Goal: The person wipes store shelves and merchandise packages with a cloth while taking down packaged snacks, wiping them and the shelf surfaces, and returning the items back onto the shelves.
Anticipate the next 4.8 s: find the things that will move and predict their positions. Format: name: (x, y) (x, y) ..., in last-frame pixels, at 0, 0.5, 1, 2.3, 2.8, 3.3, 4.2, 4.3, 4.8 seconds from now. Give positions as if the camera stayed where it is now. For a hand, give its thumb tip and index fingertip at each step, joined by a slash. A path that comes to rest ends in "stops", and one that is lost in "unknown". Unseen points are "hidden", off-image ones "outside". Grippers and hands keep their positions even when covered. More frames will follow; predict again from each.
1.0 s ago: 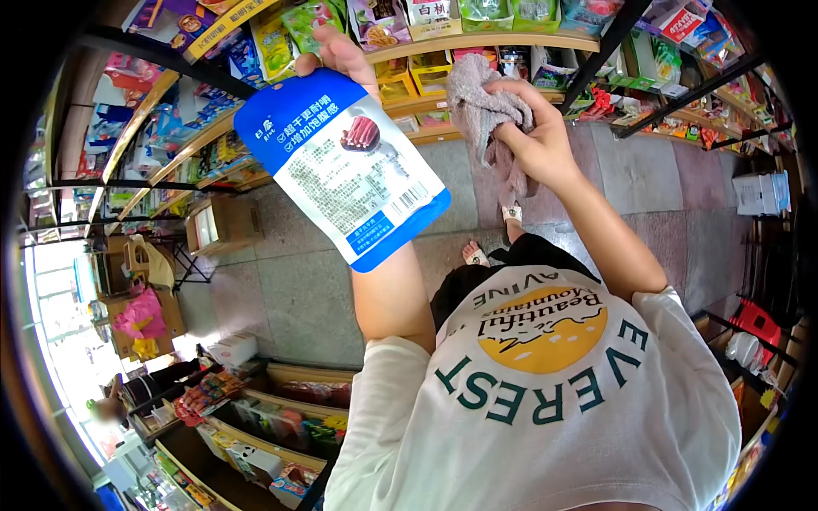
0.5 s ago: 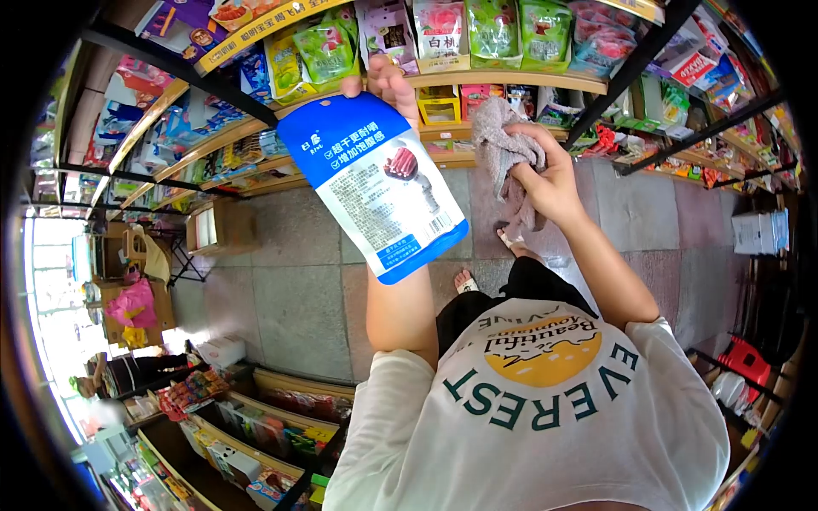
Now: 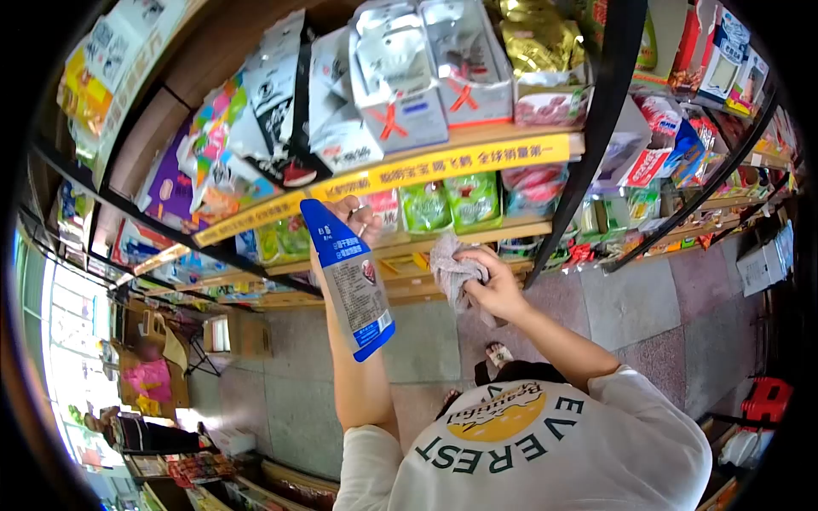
blue and silver snack pouch: (350, 278) (354, 257) (298, 363) (480, 6) (476, 8) (495, 45) (494, 45) (494, 45) hidden
grey cleaning cloth: (455, 271) (491, 234) (404, 300) (510, 227) (516, 226) (505, 246) (485, 251) (472, 254) (333, 338)
left hand: (316, 216)/(334, 213) (301, 193)/(321, 194) (240, 320)/(245, 313) outside outside (481, 37)/(471, 12) (409, 48)/(395, 29) (410, 53)/(391, 25) (320, 384)/(323, 377)
right hand: (474, 278)/(462, 257) (501, 242)/(490, 217) (418, 304)/(399, 287) (518, 240)/(514, 214) (523, 238)/(518, 214) (509, 244)/(499, 222) (484, 247)/(475, 225) (474, 252)/(464, 231) (337, 340)/(324, 327)

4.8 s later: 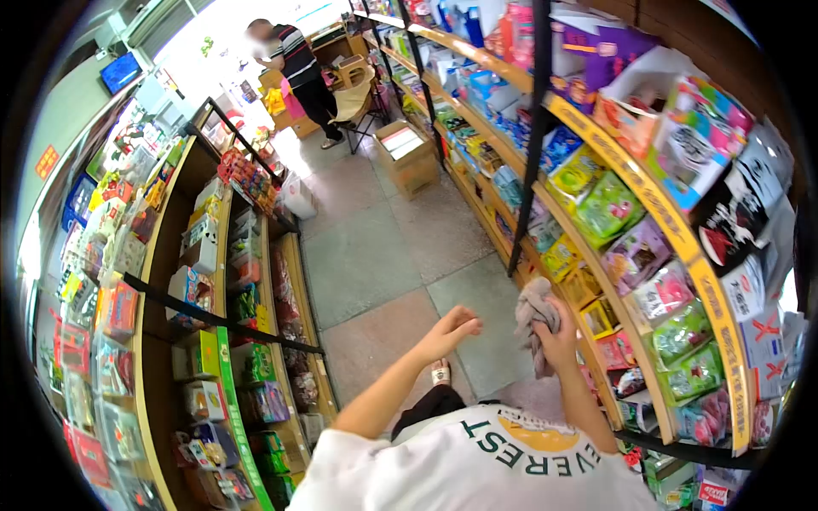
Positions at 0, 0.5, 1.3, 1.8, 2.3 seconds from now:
grey cleaning cloth: (536, 317) (323, 230) (285, 244) (275, 146) (275, 150)
left hand: (475, 323)/(478, 316) (325, 232)/(324, 226) (286, 243)/(283, 244) (272, 148)/(274, 144) (275, 148)/(275, 151)
right hand: (537, 323)/(544, 301) (332, 231)/(328, 201) (322, 128)/(323, 128) (332, 92)/(335, 92) (325, 68)/(328, 69)

